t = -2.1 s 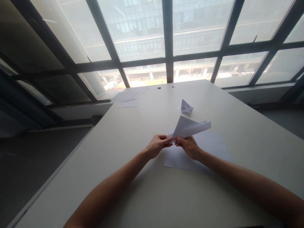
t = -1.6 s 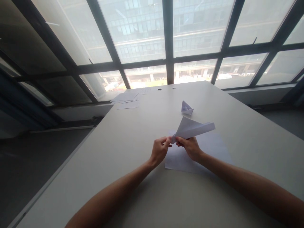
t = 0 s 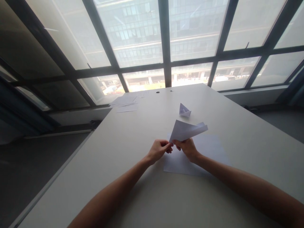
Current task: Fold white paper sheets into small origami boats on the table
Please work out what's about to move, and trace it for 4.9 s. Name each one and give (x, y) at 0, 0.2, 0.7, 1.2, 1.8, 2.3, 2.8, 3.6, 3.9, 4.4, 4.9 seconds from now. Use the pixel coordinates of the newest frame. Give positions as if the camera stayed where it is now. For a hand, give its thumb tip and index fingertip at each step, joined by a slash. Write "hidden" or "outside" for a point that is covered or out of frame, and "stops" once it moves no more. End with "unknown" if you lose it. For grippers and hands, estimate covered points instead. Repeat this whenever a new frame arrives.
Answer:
partly folded white origami paper: (183, 130) (183, 130) (180, 130) (177, 125) (173, 137) (172, 136) (172, 153) (174, 149) (170, 139) (169, 139) (170, 141)
left hand: (175, 143)/(174, 150) (174, 141)/(173, 147) (170, 142)/(169, 147) (170, 140)/(170, 145) (174, 147)/(174, 151) (170, 141)/(175, 144) (168, 136)/(171, 137) (171, 138)/(168, 136) (171, 139)/(171, 138) (169, 137)/(166, 138) (171, 143)/(172, 141)
right hand: (173, 141)/(177, 145) (174, 138)/(178, 143) (186, 127)/(188, 131) (179, 133)/(178, 136) (186, 126)/(188, 132) (179, 136)/(179, 139) (175, 142)/(177, 147) (176, 142)/(177, 144) (176, 142)/(175, 144) (174, 144)/(171, 144) (175, 143)/(171, 141)

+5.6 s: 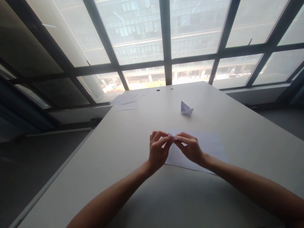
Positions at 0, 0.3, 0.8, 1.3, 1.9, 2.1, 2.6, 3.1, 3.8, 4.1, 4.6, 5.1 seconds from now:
partly folded white origami paper: (171, 137) (171, 137) (171, 131) (175, 124) (171, 130) (165, 140) (161, 149) (165, 142) (166, 140) (162, 147) (164, 161) (175, 166)
left hand: (173, 140)/(175, 139) (174, 141)/(174, 140) (165, 130)/(163, 122) (162, 129)/(170, 133) (164, 133)/(164, 130) (165, 131)/(164, 124) (170, 139)/(169, 139) (169, 138)/(170, 140) (170, 138)/(170, 138) (170, 137)/(167, 139) (172, 138)/(171, 144) (173, 140)/(174, 145)
right hand: (175, 142)/(170, 139) (176, 142)/(170, 139) (179, 131)/(177, 135) (185, 124)/(188, 126) (184, 127)/(185, 128) (177, 133)/(177, 134) (173, 141)/(177, 138) (173, 141)/(173, 141) (174, 139)/(175, 128) (174, 139)/(175, 128) (173, 138)/(173, 142) (173, 141)/(173, 137)

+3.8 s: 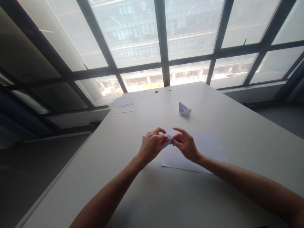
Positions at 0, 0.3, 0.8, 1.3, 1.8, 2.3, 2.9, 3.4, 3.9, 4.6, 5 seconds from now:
partly folded white origami paper: (165, 142) (160, 149) (163, 163) (174, 168) (172, 166) (172, 154) (172, 160) (172, 158) (176, 135) (172, 134) (172, 136)
left hand: (169, 139)/(169, 140) (168, 139)/(166, 141) (170, 140)/(170, 146) (172, 142)/(173, 146) (174, 143)/(174, 150) (168, 136)/(171, 140) (167, 135)/(169, 138) (169, 136)/(168, 140) (172, 142)/(172, 136) (176, 143)/(175, 140) (173, 141)/(173, 138)
right hand: (172, 141)/(173, 129) (172, 141)/(173, 130) (172, 140)/(172, 143) (171, 142)/(171, 138) (172, 139)/(172, 144) (170, 146)/(176, 149) (171, 153)/(171, 153) (169, 152)/(172, 154) (177, 131)/(177, 130) (172, 141)/(174, 136) (173, 138)/(172, 134)

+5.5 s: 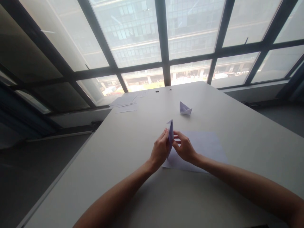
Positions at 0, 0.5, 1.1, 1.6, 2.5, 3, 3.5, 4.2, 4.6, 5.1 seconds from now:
partly folded white origami paper: (171, 135) (171, 138) (171, 137) (168, 146) (169, 148) (168, 139) (171, 140) (172, 159) (173, 160) (172, 148)
left hand: (171, 138)/(172, 129) (166, 136)/(167, 126) (163, 138)/(165, 126) (166, 133)/(169, 139) (168, 138)/(172, 141) (166, 134)/(169, 135) (166, 135)/(168, 132) (168, 146)/(166, 146) (167, 140)/(169, 136) (168, 136)/(171, 143)
right hand: (173, 140)/(170, 133) (177, 136)/(172, 134) (183, 136)/(175, 130) (180, 141)/(170, 141) (180, 141)/(170, 138) (175, 140)/(176, 143) (176, 137)/(178, 141) (175, 151)/(178, 153) (176, 151)/(181, 154) (175, 139)/(178, 142)

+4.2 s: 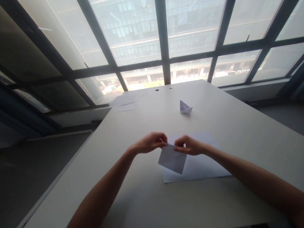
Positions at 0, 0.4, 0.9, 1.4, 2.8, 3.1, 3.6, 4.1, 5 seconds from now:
partly folded white origami paper: (172, 158) (174, 159) (172, 147) (169, 136) (167, 130) (167, 130) (170, 132) (172, 137) (174, 144)
left hand: (168, 145)/(167, 145) (168, 139)/(170, 134) (169, 135)/(172, 141) (167, 134)/(171, 135) (168, 134)/(172, 139) (172, 138)/(175, 141) (167, 135)/(170, 135) (166, 135)/(170, 136) (167, 152)/(173, 142)
right hand: (175, 150)/(179, 152) (177, 150)/(181, 153) (175, 138)/(178, 141) (174, 138)/(177, 141) (169, 144)/(172, 151) (172, 140)/(175, 150) (176, 137)/(179, 145) (179, 134)/(181, 140) (187, 144)/(178, 145)

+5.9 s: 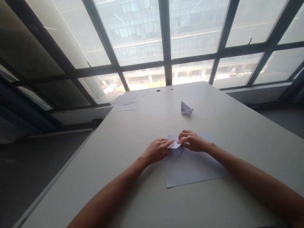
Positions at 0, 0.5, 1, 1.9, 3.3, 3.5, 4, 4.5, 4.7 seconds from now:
left hand: (169, 149)/(175, 144) (171, 148)/(174, 148) (168, 144)/(169, 148) (164, 141)/(165, 140) (164, 140)/(165, 142) (164, 140)/(165, 142) (164, 144)/(165, 142) (164, 145)/(164, 145) (165, 145)/(164, 145)
right hand: (181, 144)/(178, 146) (180, 142)/(180, 146) (179, 141)/(180, 143) (176, 137)/(176, 138) (183, 134)/(183, 138) (183, 137)/(184, 140) (184, 139)/(184, 141) stops

